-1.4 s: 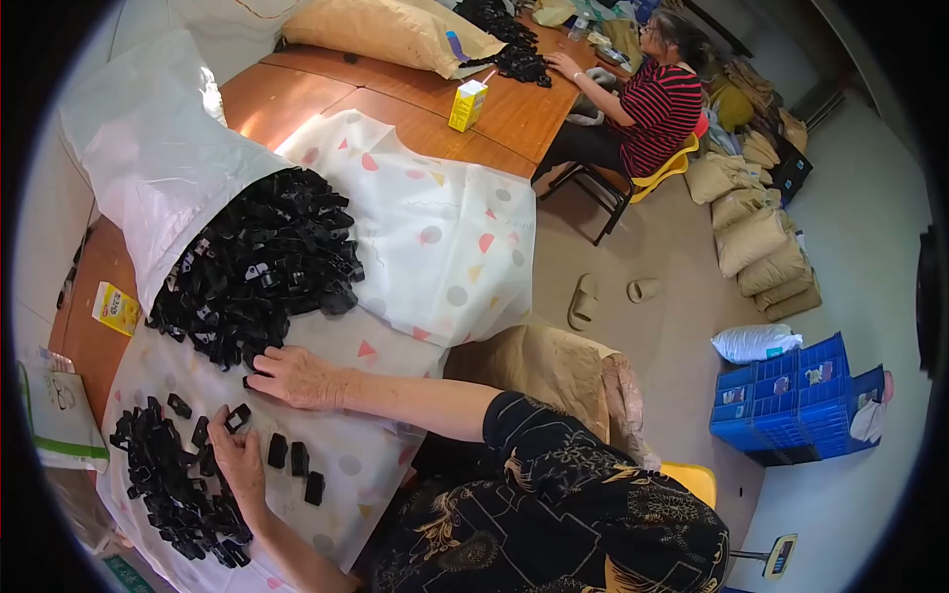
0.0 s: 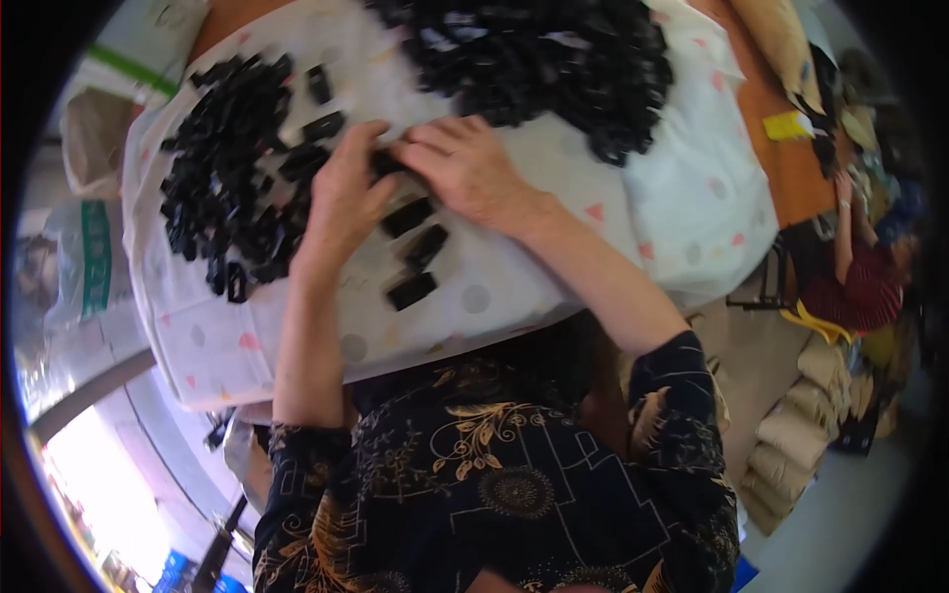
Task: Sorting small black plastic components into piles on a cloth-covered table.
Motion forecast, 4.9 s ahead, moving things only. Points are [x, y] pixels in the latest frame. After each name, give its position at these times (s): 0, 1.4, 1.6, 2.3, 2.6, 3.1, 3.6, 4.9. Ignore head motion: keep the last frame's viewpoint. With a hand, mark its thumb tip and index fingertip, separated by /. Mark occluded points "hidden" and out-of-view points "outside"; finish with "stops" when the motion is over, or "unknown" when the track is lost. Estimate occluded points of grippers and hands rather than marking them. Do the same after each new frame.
black plastic buckle: [385, 160] [368, 170] [390, 184] [400, 220] [373, 205] [390, 291] [364, 257] [282, 452]
black plastic buckle: [406, 216] [406, 216] [406, 216] [412, 239] [388, 223] hidden hidden hidden
black plastic buckle: [411, 291] [411, 291] [411, 291] [411, 291] [411, 291] [396, 311] [371, 276] hidden
left hand: [393, 178]/[383, 129] [365, 183]/[369, 156] [392, 197]/[392, 166] [402, 237]/[406, 193] [381, 228]/[383, 184] [384, 305]/[398, 267] [365, 273]/[365, 241] [300, 462]/[278, 446]
right hand: [425, 172]/[400, 151] [402, 173]/[399, 153] [448, 144]/[433, 124] [399, 166]/[410, 156] [407, 158]/[413, 149] [398, 156]/[406, 152] [402, 150]/[406, 145] [458, 126]/[447, 120]

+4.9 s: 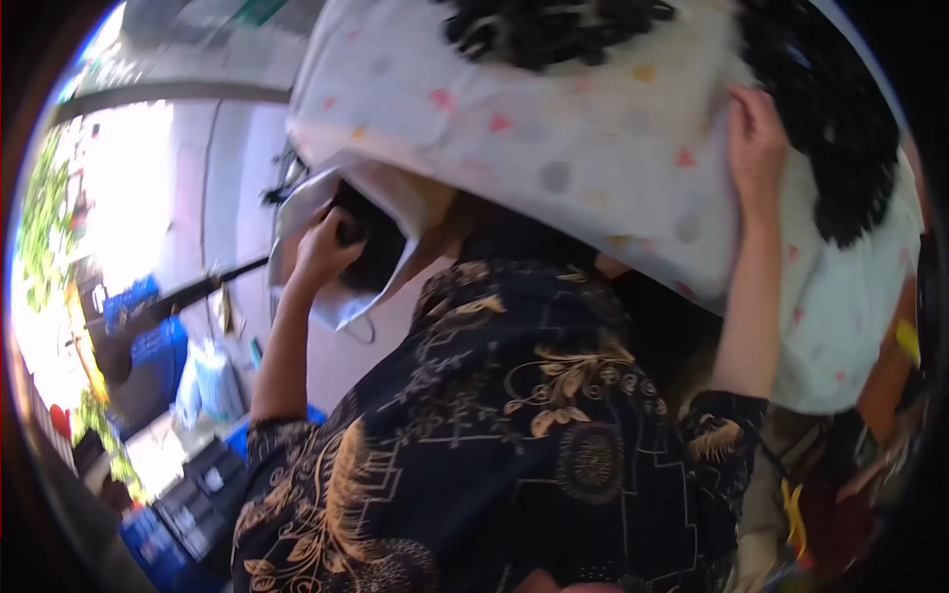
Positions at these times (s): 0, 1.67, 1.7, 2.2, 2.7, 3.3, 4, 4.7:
black plastic buckle: hidden [626, 50] [629, 52] [759, 194] [748, 184] [737, 172] [729, 166] [716, 156]
small black plastic insert: hidden hidden hidden [816, 199] [818, 216] [764, 211] [745, 189] hidden
left hand: [358, 250]/[349, 222] [565, 40]/[595, 27] [571, 42]/[602, 28] [692, 157]/[716, 145] [678, 174]/[704, 137] [682, 177]/[704, 150] [675, 175]/[693, 150] [668, 172]/[686, 147]
right hand: [738, 100]/[733, 90] [807, 201]/[816, 206] [808, 201]/[817, 206] [808, 196]/[824, 199] [811, 217]/[828, 209] [766, 213]/[775, 204] [740, 210]/[753, 184] [705, 206]/[705, 170]

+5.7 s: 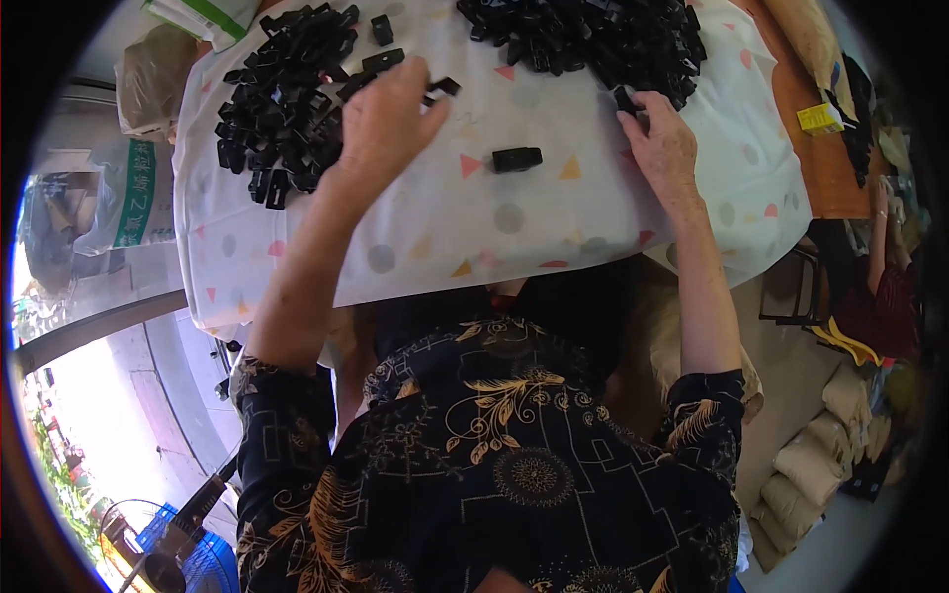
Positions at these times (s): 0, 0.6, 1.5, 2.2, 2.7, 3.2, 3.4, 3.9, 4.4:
black plastic buckle: [440, 89] [501, 132] [498, 119] [501, 167] stops
small black plastic insert: [627, 101] [564, 109] hidden hidden hidden hidden hidden hidden hidden
black plastic buckle: hidden hidden hidden [484, 86] [479, 91] [461, 90] [459, 94] [452, 149] [469, 152]
small black plastic insert: hidden hidden hidden [550, 72] [547, 72] [505, 88] hidden hidden hidden
left hand: [443, 101]/[420, 89] [485, 132]/[509, 116] [501, 127]/[499, 100] [492, 103]/[491, 78] [497, 109]/[489, 85] [491, 114]/[489, 89] [488, 114]/[482, 88] [457, 124]/[439, 100] [418, 107]/[410, 93]
right hand: [623, 112]/[635, 102] [574, 121]/[565, 96] [556, 140]/[532, 112] [568, 83]/[546, 71] [555, 88]/[539, 63] [523, 104]/[501, 80] [526, 114]/[500, 82] [505, 157]/[483, 123] [588, 69]/[593, 55]

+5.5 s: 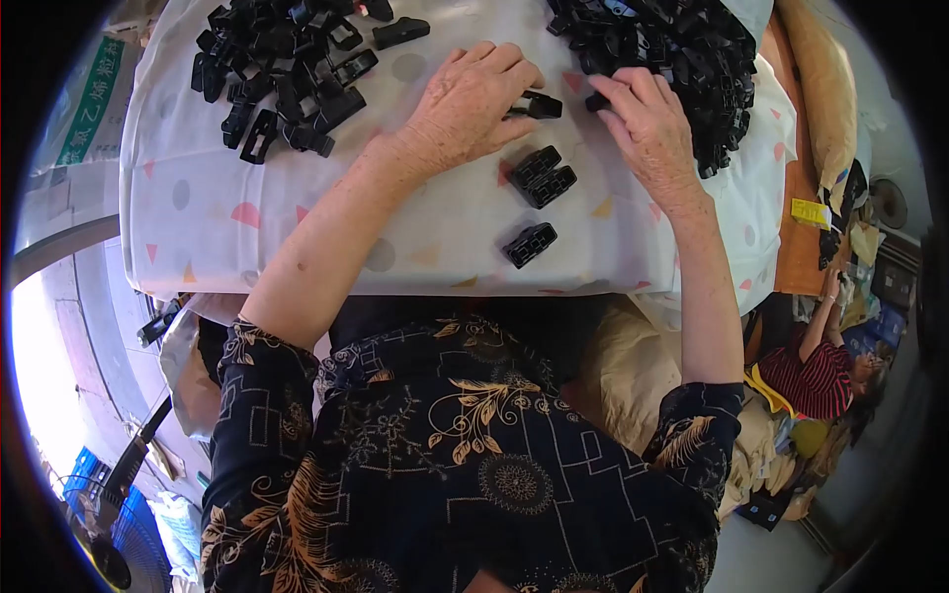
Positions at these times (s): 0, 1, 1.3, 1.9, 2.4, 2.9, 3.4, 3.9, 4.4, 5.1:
small black plastic insert: [599, 101] [593, 90] [592, 82] [545, 101] hidden hidden hidden hidden hidden hidden
black plastic buckle: [400, 33] [400, 33] [400, 33] [400, 33] [400, 33] [410, 23] [540, 72] [539, 80] [519, 70] [512, 69]
small black plastic insert: hidden hidden hidden hidden hidden hidden [604, 93] [606, 92] [552, 74] hidden
left hand: [524, 121]/[531, 88] [510, 114]/[519, 85] [514, 119]/[522, 85] [509, 116]/[516, 85] [505, 111]/[508, 81] [402, 25]/[396, 5] [539, 62]/[527, 45] [520, 88]/[530, 64] [511, 86]/[511, 59] [474, 91]/[486, 57]
right hand: [610, 109]/[601, 82] [593, 96]/[590, 74] [597, 85]/[600, 66] [562, 116]/[553, 93] [558, 128]/[537, 95] [641, 99]/[654, 92] [619, 112]/[622, 89] [613, 99]/[615, 78] [573, 87]/[570, 65] [512, 100]/[514, 88]

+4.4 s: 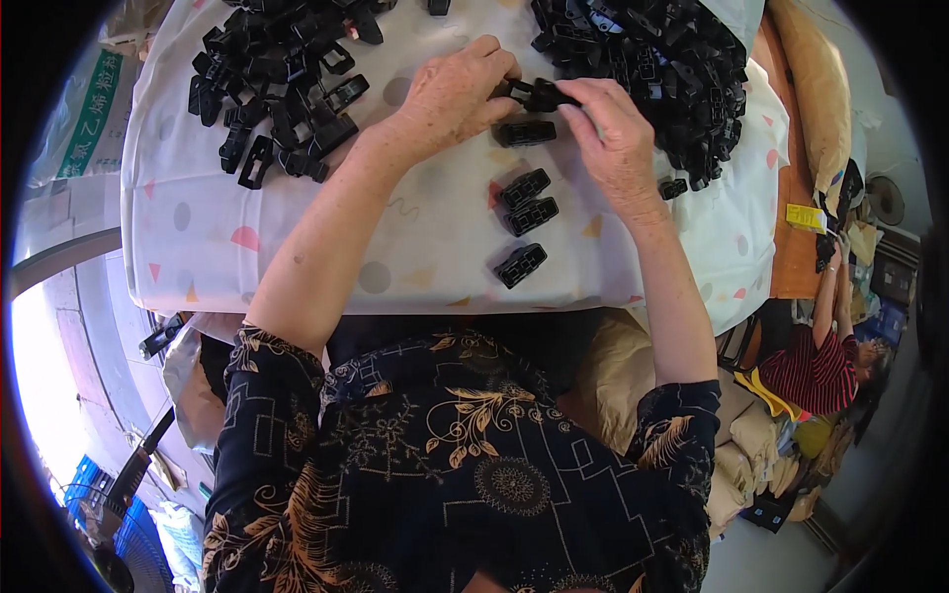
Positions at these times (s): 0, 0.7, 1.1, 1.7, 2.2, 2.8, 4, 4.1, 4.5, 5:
black plastic buckle: [519, 265] [519, 265] [519, 265] [519, 265] [519, 265] [519, 265] [519, 265] [519, 265] [519, 265] [515, 228]
black plastic buckle: [522, 188] [522, 188] [522, 188] [522, 188] [522, 188] [522, 188] [522, 188] [522, 188] [522, 188] [520, 166]
black plastic buckle: [519, 92] [502, 91] [458, 87] [446, 91] [449, 89] [450, 87] [478, 80] [521, 85] [525, 108] [500, 121]
left hand: [511, 107]/[511, 79] [474, 112]/[486, 77] [446, 100]/[452, 75] [438, 102]/[446, 76] [451, 100]/[459, 71] [448, 103]/[457, 70] [451, 94]/[465, 67] [481, 93]/[500, 67] [517, 121]/[531, 89] [483, 134]/[507, 100]
right hand: [572, 107]/[569, 85] [512, 121]/[514, 109] [480, 117]/[492, 115] [471, 122]/[478, 122] [465, 126]/[469, 117] [466, 122]/[469, 104] [493, 111]/[495, 98] [528, 98]/[530, 82] [569, 92]/[568, 72] [516, 234]/[500, 176]

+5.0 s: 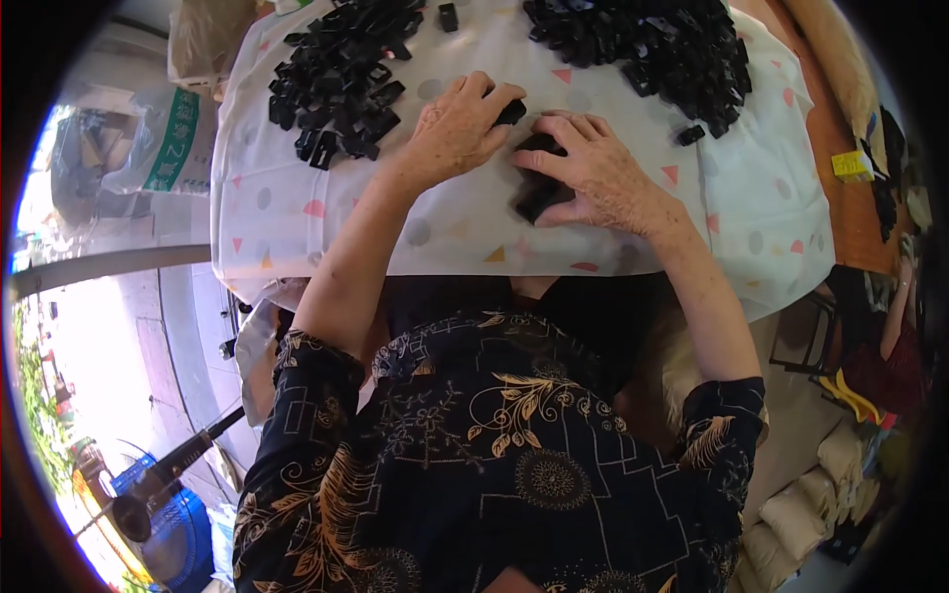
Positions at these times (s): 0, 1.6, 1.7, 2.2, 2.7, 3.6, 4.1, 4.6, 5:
black plastic buckle: hidden [335, 140] [358, 163] [519, 196] [518, 190] [515, 181] [512, 182] [534, 177] [534, 177]
small black plastic insert: [690, 135] [690, 135] [690, 135] [657, 145] [623, 156] hidden hidden hidden hidden
black plastic buckle: [448, 18] [448, 18] [448, 18] [448, 18] [448, 18] [448, 18] [448, 18] [478, 39] [503, 59]
left hand: [502, 129]/[516, 96] [386, 164]/[365, 143] [379, 169]/[362, 151] [496, 196]/[512, 184] [513, 182]/[522, 170] [512, 201]/[513, 169] [512, 196]/[510, 163] [474, 42]/[470, 28] [503, 69]/[505, 44]
right hand: [549, 217]/[519, 159] [596, 241]/[591, 224] [659, 219]/[664, 199] [650, 156]/[649, 143] [615, 181]/[622, 166] [556, 197]/[537, 172] [555, 192]/[534, 160] [578, 85]/[586, 65] [586, 75]/[589, 49]

